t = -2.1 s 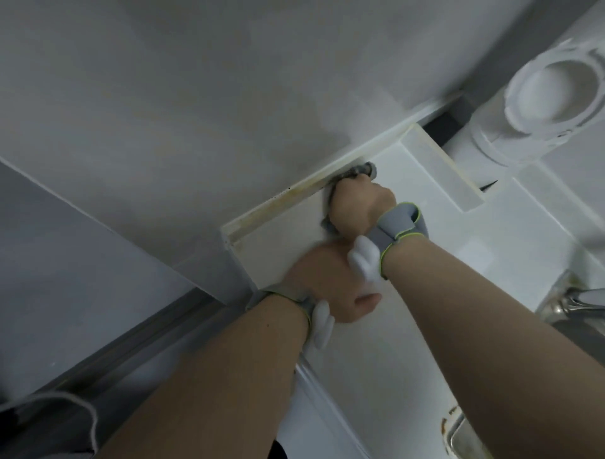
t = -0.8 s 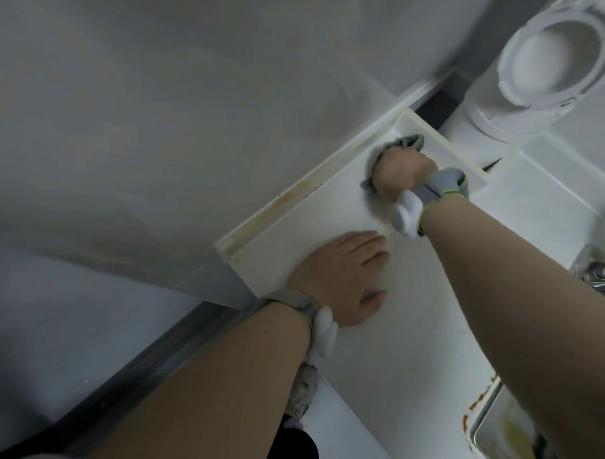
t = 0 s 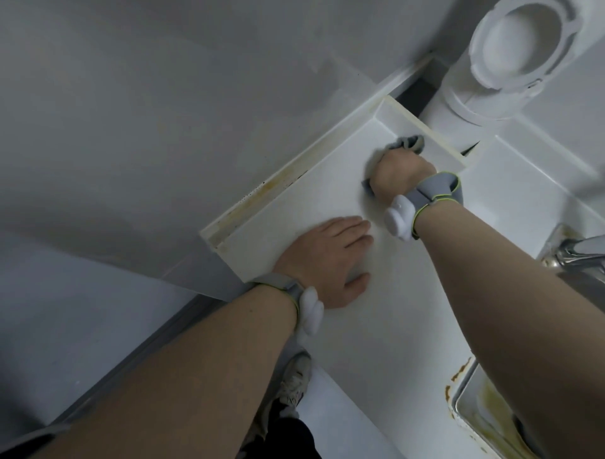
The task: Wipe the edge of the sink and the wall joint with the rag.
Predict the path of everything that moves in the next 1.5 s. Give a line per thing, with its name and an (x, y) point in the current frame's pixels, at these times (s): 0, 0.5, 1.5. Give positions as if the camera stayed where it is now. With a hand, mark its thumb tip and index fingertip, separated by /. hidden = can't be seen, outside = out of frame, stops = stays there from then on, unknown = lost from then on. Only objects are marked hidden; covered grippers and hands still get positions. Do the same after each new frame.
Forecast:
blue-gray patterned rag: (402, 149) (398, 150) (352, 138)
left hand: (363, 271)/(364, 235) (371, 264)/(365, 235) (364, 268)/(354, 249)
right hand: (374, 175)/(398, 182) (373, 182)/(393, 175) (328, 166)/(336, 162)

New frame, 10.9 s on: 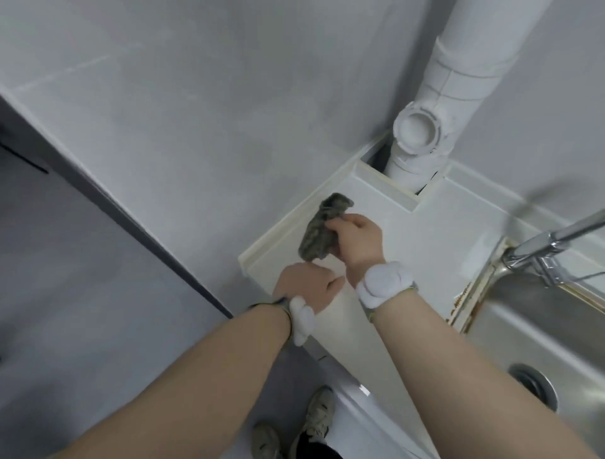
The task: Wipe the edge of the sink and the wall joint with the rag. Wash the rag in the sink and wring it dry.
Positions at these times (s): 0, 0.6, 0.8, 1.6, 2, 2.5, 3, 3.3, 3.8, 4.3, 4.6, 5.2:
blue-gray patterned rag: (322, 228) (591, 323) outside outside outside outside outside outside outside outside outside outside
chrome faucet lever: (586, 277) (586, 277) (586, 277) (593, 280) (597, 287) stops
left hand: (333, 278)/(319, 290) outside/(596, 315) outside outside outside outside outside outside outside outside outside outside
right hand: (327, 225)/(328, 223) outside outside outside outside outside outside outside outside outside outside outside

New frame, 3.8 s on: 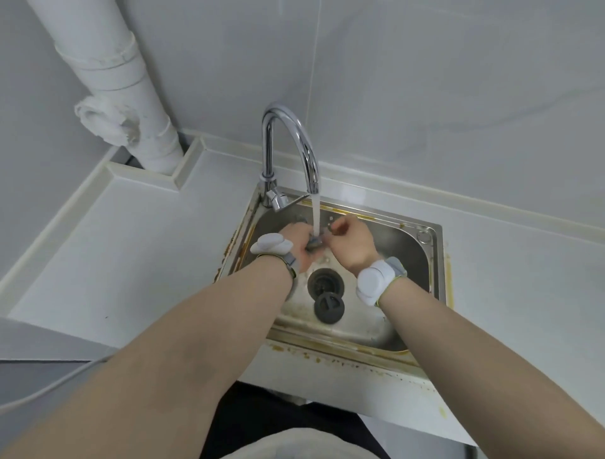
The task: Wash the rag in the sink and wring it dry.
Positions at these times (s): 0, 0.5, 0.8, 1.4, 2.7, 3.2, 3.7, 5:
blue-gray patterned rag: (315, 241) (319, 243) (325, 247) (307, 245) (316, 248) (306, 248) (297, 242) (318, 239)
left hand: (316, 237)/(319, 237) (309, 226)/(310, 234) (320, 221)/(318, 231) (317, 225)/(307, 231) (300, 245)/(309, 231) (282, 234)/(286, 222) (256, 234)/(256, 223) (306, 232)/(311, 234)
right hand: (322, 237)/(330, 230) (324, 240)/(318, 247) (331, 227)/(324, 239) (310, 241)/(303, 244) (332, 240)/(332, 225) (323, 259)/(324, 259) (338, 261)/(342, 266) (327, 203)/(325, 200)

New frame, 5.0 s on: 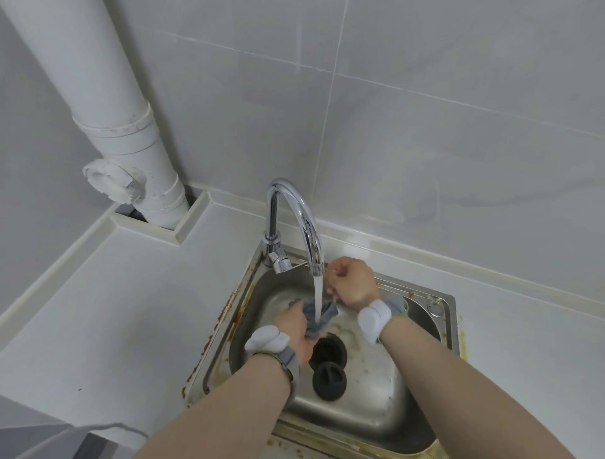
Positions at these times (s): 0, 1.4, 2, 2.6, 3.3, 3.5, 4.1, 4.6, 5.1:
blue-gray patterned rag: (319, 315) (314, 330) (321, 341) (349, 325) (355, 330) (357, 331) (362, 336) (374, 332) (423, 386)
left hand: (306, 306)/(312, 309) (312, 311)/(317, 310) (330, 304)/(318, 325) (345, 289)/(360, 315) (336, 327)/(334, 335) (324, 325)/(309, 329) (353, 326)/(355, 335) (358, 320)/(355, 315) (425, 359)/(409, 365)
right hand: (330, 275)/(328, 271) (366, 339)/(352, 331) (384, 368)/(371, 357) (362, 302)/(334, 315) (358, 299)/(362, 320) (361, 310)/(354, 320) (363, 314)/(353, 321) (379, 360)/(385, 332) (458, 395)/(452, 393)

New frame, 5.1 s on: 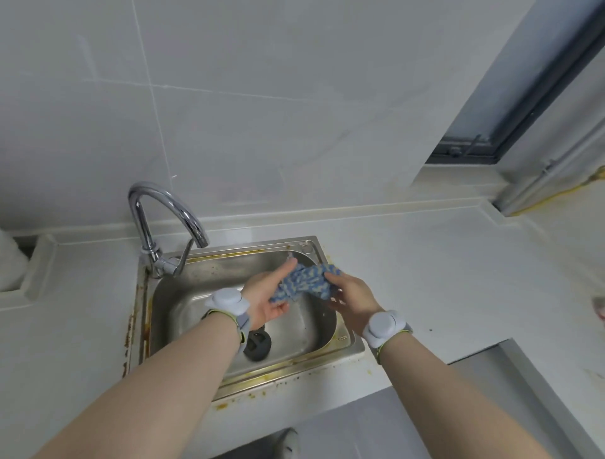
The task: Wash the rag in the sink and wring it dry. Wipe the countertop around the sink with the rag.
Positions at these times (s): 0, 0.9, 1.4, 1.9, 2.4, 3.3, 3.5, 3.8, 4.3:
blue-gray patterned rag: (306, 282) (356, 267) (377, 284) (371, 297) (371, 283) (315, 228) (317, 236) (337, 280) (352, 309)
left hand: (299, 263)/(295, 276) (355, 262)/(357, 252) (363, 283)/(358, 280) (353, 283)/(350, 283) (341, 307)/(346, 302) (290, 269)/(293, 263) (285, 269)/(288, 265) (299, 272)/(301, 274) (313, 280)/(318, 285)
right hand: (325, 275)/(323, 278) (370, 261)/(374, 239) (386, 276)/(378, 274) (379, 280)/(387, 289) (367, 285)/(371, 286) (319, 230)/(319, 232) (323, 240)/(319, 236) (343, 284)/(336, 276) (358, 312)/(352, 311)

